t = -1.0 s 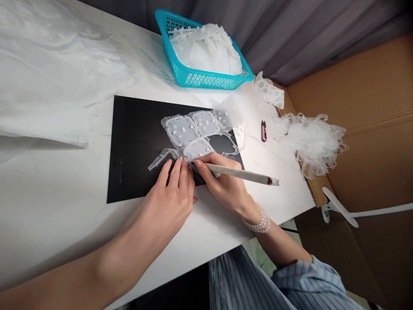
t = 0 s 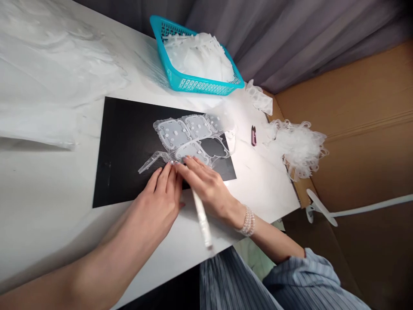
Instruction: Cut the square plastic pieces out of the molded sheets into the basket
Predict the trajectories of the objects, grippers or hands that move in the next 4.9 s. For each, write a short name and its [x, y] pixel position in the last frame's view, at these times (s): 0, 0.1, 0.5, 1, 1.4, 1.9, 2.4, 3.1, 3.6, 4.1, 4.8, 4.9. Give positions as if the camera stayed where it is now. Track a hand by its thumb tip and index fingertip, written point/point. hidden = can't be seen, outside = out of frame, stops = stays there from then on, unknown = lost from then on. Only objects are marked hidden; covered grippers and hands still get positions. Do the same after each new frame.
craft knife with white wrapped handle: [201, 214] [222, 198] [285, 151] [314, 192] [268, 190] [260, 197] [256, 189] [274, 185] [280, 181] [262, 183] [245, 22] [249, 35]
translucent molded plastic sheet: [188, 142] [192, 144] [204, 143] [208, 135] stops
square translucent plastic piece: [192, 152] [205, 151] [244, 147] [195, 174] [196, 173] [194, 175] [194, 179] [203, 176] [204, 179] [199, 176] hidden hidden
square translucent plastic piece: [197, 127] [200, 127] [213, 121] [210, 127] stops
left hand: [174, 196]/[180, 172] [177, 196]/[181, 170] [178, 195]/[181, 172] [190, 137]/[212, 156] [210, 165]/[208, 164] [209, 170]/[205, 165] [215, 180]/[212, 168] [210, 173]/[206, 171] [209, 175]/[204, 174] [199, 167]/[193, 149] [170, 140]/[172, 122] [172, 138]/[173, 118]

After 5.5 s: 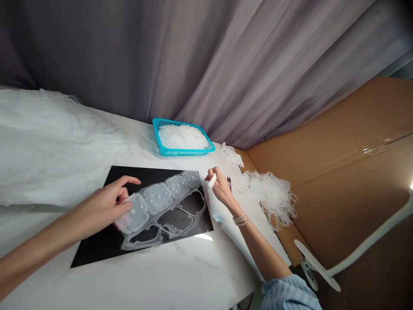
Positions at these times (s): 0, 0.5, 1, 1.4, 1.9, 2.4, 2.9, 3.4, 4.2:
craft knife with white wrapped handle: [212, 181] [217, 174] [203, 174] [201, 178] [194, 203] [249, 168] [243, 166] [242, 190] [224, 203]
translucent molded plastic sheet: [165, 211] [160, 222] [160, 222] [157, 227] [154, 228] [157, 228] [160, 222] stops
square translucent plastic piece: [192, 179] [189, 179] [184, 177] [184, 177] [185, 177] [221, 169] [211, 168] [181, 201] [182, 193]
left hand: [134, 199]/[144, 184] [177, 191]/[180, 189] [171, 195]/[181, 187] [172, 196]/[180, 188] [173, 197]/[179, 189] [170, 197]/[180, 189] [183, 179]/[187, 180] [187, 187]/[193, 182] [188, 185]/[191, 184]
right hand: [209, 171]/[208, 176] [201, 167]/[198, 165] [186, 178]/[184, 184] [184, 180]/[182, 186] [184, 188]/[177, 186] [230, 165]/[227, 166] [226, 162]/[223, 159] [213, 171]/[204, 174] [194, 183]/[210, 189]

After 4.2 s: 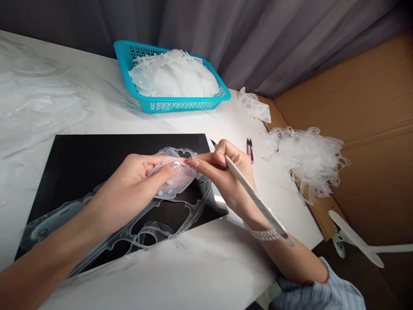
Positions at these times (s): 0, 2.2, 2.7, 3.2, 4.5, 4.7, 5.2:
craft knife with white wrapped handle: [254, 195] [369, 148] [213, 166] [214, 163] [180, 195] [173, 227] [157, 240]
translucent molded plastic sheet: [142, 215] [142, 215] [140, 209] [130, 226] stops
square translucent plastic piece: [173, 177] [335, 139] hidden hidden hidden hidden hidden
square translucent plastic piece: hidden [162, 166] [170, 162] [172, 165] [170, 160] stops
square translucent plastic piece: hidden [136, 185] [146, 188] hidden hidden hidden hidden
right hand: [191, 158]/[222, 166] [367, 137]/[384, 144] [209, 154]/[221, 154] [177, 154]/[169, 156] [146, 186]/[144, 187] [149, 191]/[141, 181] [153, 195]/[142, 176]

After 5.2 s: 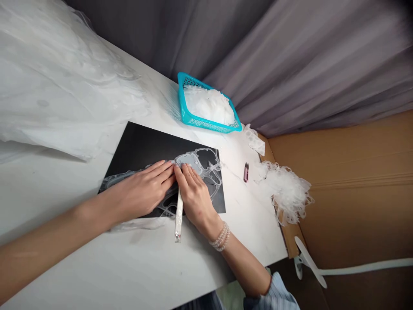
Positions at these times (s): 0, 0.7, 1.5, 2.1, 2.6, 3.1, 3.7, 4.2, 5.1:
craft knife with white wrapped handle: [179, 214] [264, 174] [245, 168] [272, 173] [273, 182] [271, 200] [246, 186] [243, 195] [245, 178]
translucent molded plastic sheet: [165, 198] [177, 190] [181, 194] stops
square translucent plastic piece: [188, 162] [232, 166] [188, 178] [183, 186] [186, 189] [183, 180] [177, 176] [177, 174] [182, 176]
left hand: [164, 187]/[177, 178] [165, 186]/[181, 177] [209, 175]/[205, 180] [207, 172]/[206, 172] [210, 172]/[204, 176] [209, 179]/[208, 180] [206, 172]/[203, 170] [206, 174]/[200, 172] [209, 169]/[204, 170]
right hand: [182, 181]/[176, 166] [251, 162]/[250, 160] [209, 159]/[226, 164] [249, 149]/[217, 160] [230, 165]/[223, 182] [221, 172]/[222, 194] [211, 172]/[205, 178] [211, 175]/[206, 179] [214, 163]/[208, 173]

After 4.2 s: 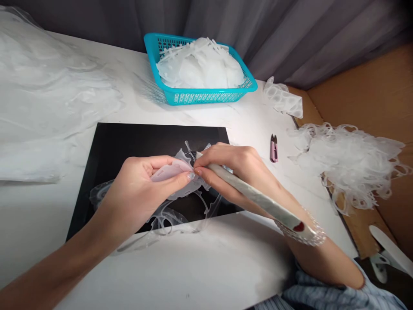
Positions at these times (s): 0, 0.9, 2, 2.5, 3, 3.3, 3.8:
craft knife with white wrapped handle: [258, 198] [259, 167] [255, 170] [257, 175] [260, 192] [248, 206] [337, 191]
square translucent plastic piece: [172, 172] [178, 173] [178, 171] [180, 178] [180, 182] [180, 191] [186, 188]
left hand: [196, 170]/[193, 167] [194, 164]/[192, 165] [198, 161]/[197, 164] [201, 165]/[203, 165] [202, 179]/[197, 187] [205, 195]/[198, 203] [211, 187]/[201, 187]
right hand: [199, 172]/[195, 179] [200, 153]/[200, 168] [201, 154]/[207, 164] [200, 155]/[200, 164] [201, 173]/[201, 178] [207, 165]/[200, 172] [228, 157]/[222, 174]

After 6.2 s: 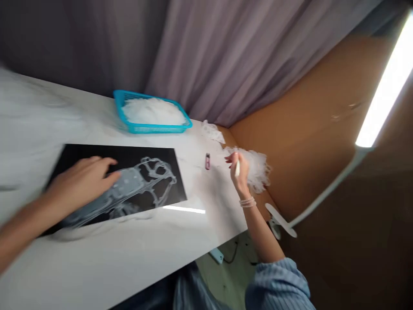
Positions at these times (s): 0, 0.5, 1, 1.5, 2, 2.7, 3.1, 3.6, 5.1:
craft knife with white wrapped handle: [237, 168] [174, 170] [200, 144] [170, 172] [172, 172] [168, 173] [166, 174] [163, 202] [194, 172]
translucent molded plastic sheet: [138, 183] [133, 190] [147, 180] [142, 180] [144, 181] [144, 180] [145, 179] [146, 178] [141, 187]
square translucent plastic piece: [135, 182] [136, 180] [151, 173] [145, 172] [144, 172] [145, 172] [144, 172] [144, 172] [143, 180]
right hand: [234, 154]/[228, 159] [171, 163]/[175, 163] [187, 143]/[179, 149] [145, 176]/[143, 181] [146, 178]/[144, 179] [143, 179]/[146, 185] [141, 179]/[146, 185] [142, 187]/[141, 192] [156, 179]/[149, 178]

